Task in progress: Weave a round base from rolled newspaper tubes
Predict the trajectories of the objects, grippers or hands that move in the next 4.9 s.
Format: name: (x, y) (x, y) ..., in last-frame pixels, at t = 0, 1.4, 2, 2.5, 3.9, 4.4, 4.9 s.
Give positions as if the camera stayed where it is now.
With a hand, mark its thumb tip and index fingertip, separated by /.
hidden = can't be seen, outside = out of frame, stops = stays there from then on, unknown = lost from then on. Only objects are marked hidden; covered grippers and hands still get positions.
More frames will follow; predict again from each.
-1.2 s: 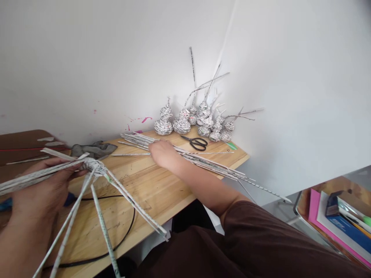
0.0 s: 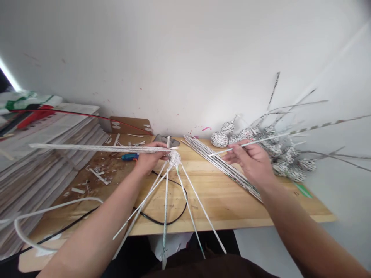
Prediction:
long rolled newspaper tube: (290, 133) (247, 134) (247, 141) (247, 140) (247, 140) (247, 140) (246, 158)
left hand: (171, 150)/(167, 149) (172, 149)/(168, 148) (172, 149)/(170, 147) (173, 150)/(171, 149) (175, 152)/(172, 150) (175, 153)/(173, 151) (177, 155)/(175, 155)
right hand: (234, 146)/(232, 147) (195, 141)/(194, 143) (190, 144)/(190, 145) (185, 146)/(186, 149) (187, 146)/(187, 151) (186, 147)/(187, 151) (177, 153)/(178, 155)

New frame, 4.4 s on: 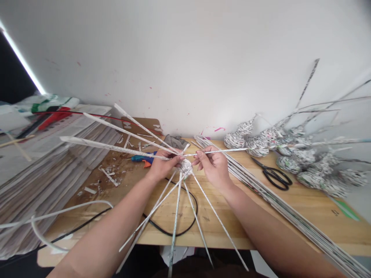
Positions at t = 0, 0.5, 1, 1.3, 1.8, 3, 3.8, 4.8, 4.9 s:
woven newspaper base with spokes: (185, 167) (186, 168) (186, 169) (186, 170) (182, 160) (199, 166) stops
long rolled newspaper tube: (275, 147) (272, 168) (275, 162) (276, 165) (268, 116) (293, 116) (281, 120) (295, 138) (293, 137)
left hand: (186, 157)/(183, 155) (187, 160)/(185, 158) (187, 160)/(185, 159) (188, 160)/(186, 160) (180, 152)/(177, 150) (200, 159)/(193, 156) (195, 159)/(191, 158) (196, 158)/(194, 157) (195, 158)/(193, 156)
right hand: (198, 151)/(199, 155) (187, 158)/(188, 159) (188, 159)/(189, 159) (188, 159)/(190, 162) (189, 166)/(186, 161) (196, 157)/(197, 157) (194, 158)/(195, 153) (199, 152)/(199, 160) (197, 154)/(197, 160)

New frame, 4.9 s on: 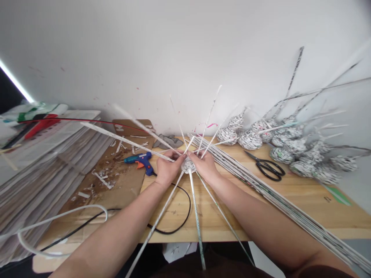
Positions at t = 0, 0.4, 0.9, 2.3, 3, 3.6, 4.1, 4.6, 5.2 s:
long rolled newspaper tube: (278, 127) (272, 121) (268, 117) (267, 113) (265, 110) (265, 108) (268, 108) (267, 110) (275, 131)
left hand: (186, 155)/(184, 154) (185, 156)/(186, 155) (187, 156)/(185, 154) (183, 165)/(185, 151) (184, 157)/(181, 157) (186, 159)/(184, 156) (185, 159)/(183, 157) (188, 159)/(183, 159) (185, 155)/(181, 157)
right hand: (188, 151)/(189, 157) (187, 154)/(188, 157) (190, 151)/(190, 156) (191, 150)/(192, 153) (188, 155)/(188, 157) (185, 157)/(186, 148) (184, 158)/(185, 149) (186, 155)/(187, 154) (185, 158)/(185, 156)

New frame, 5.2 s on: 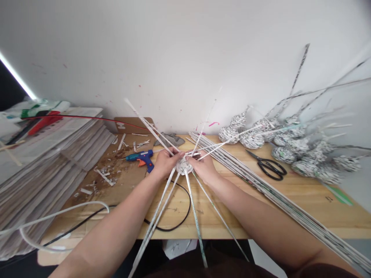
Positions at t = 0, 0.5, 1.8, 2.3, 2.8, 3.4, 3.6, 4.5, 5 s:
woven newspaper base with spokes: (185, 166) (185, 168) (180, 152) (185, 159) (187, 162) (187, 163) (187, 162) (186, 161) (185, 166)
long rolled newspaper tube: (278, 130) (276, 115) (211, 54) (244, 80) (266, 107) (265, 105) (264, 106) (249, 98) (251, 106)
left hand: (187, 153)/(182, 156) (188, 158)/(185, 156) (180, 148)/(176, 148) (186, 153)/(183, 151) (189, 154)/(185, 152) stops
right hand: (186, 156)/(187, 154) (186, 159)/(185, 153) (193, 147)/(186, 169) (190, 149)/(190, 148) (190, 151)/(191, 151) (192, 151)/(193, 150) (193, 151)/(193, 147) (190, 151)/(191, 148) (187, 158)/(188, 155)

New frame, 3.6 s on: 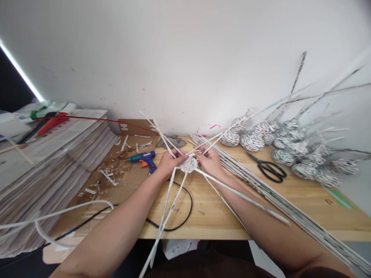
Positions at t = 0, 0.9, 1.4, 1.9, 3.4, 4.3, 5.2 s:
long rolled newspaper tube: (264, 110) (249, 102) (251, 110) (258, 111) (246, 95) (252, 99) (262, 103)
right hand: (195, 153)/(194, 149) (192, 153)/(193, 150) (188, 160)/(190, 156) (191, 156)/(193, 157) (192, 152)/(192, 153) (197, 149)/(197, 149) (200, 146)/(197, 152)

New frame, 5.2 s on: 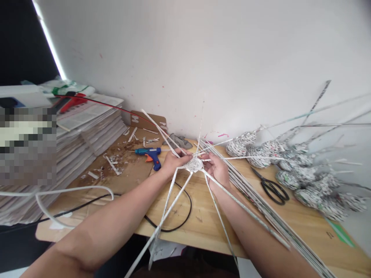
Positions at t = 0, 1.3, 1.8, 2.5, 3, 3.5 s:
long rolled newspaper tube: (281, 122) (276, 161) (283, 155) (289, 146) (285, 159) (295, 147)
right hand: (208, 152)/(204, 157) (195, 158)/(196, 159) (197, 158)/(198, 162) (195, 160)/(195, 158) (195, 159)/(194, 162) (198, 159)/(197, 164)

